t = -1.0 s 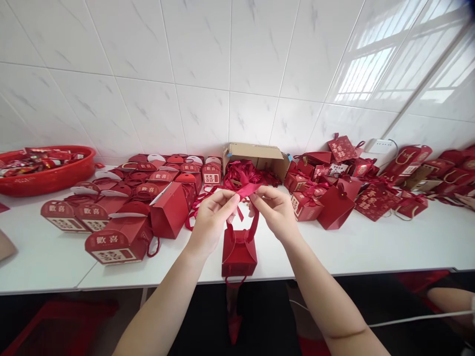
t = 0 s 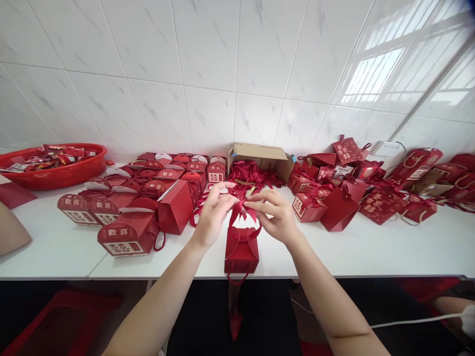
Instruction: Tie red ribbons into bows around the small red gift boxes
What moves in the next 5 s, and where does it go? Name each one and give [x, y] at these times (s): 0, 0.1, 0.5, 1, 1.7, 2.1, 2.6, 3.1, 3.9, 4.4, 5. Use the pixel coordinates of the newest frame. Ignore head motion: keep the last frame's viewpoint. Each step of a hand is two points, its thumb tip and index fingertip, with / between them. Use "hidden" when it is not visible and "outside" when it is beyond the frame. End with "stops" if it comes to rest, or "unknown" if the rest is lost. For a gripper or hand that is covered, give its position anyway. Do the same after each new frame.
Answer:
red satin ribbon: [242, 205] [244, 202] [244, 234] [244, 240] [243, 242] [246, 240] [255, 234] [247, 234] [248, 228] [242, 239] [242, 240]
left hand: [235, 200]/[235, 188] [238, 203]/[235, 185] [194, 223]/[191, 209] [215, 233]/[216, 232] [230, 238]/[214, 247] [232, 238]/[226, 238] [245, 229]/[245, 221] [231, 235]/[228, 233] [250, 218]/[249, 217] [237, 239]/[238, 242] [236, 243]/[236, 245]
right hand: [254, 208]/[241, 208] [258, 205]/[247, 202] [300, 229]/[297, 233] [275, 236]/[272, 233] [259, 237]/[267, 250] [268, 234]/[269, 248] [262, 237]/[257, 238] [250, 235]/[245, 237] [243, 240]/[241, 247] [245, 237]/[253, 236] [245, 240]/[244, 236]

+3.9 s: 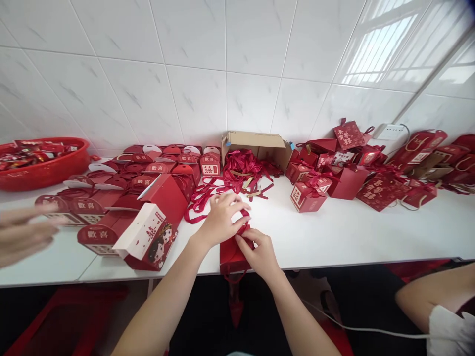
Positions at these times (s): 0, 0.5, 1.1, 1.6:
red satin ribbon: [243, 225] [237, 237] stops
left hand: [245, 216]/[244, 214] [232, 237]/[233, 241] stops
right hand: [239, 238]/[236, 246] [241, 236]/[249, 234] [241, 238]/[239, 234] [239, 242]/[235, 243]

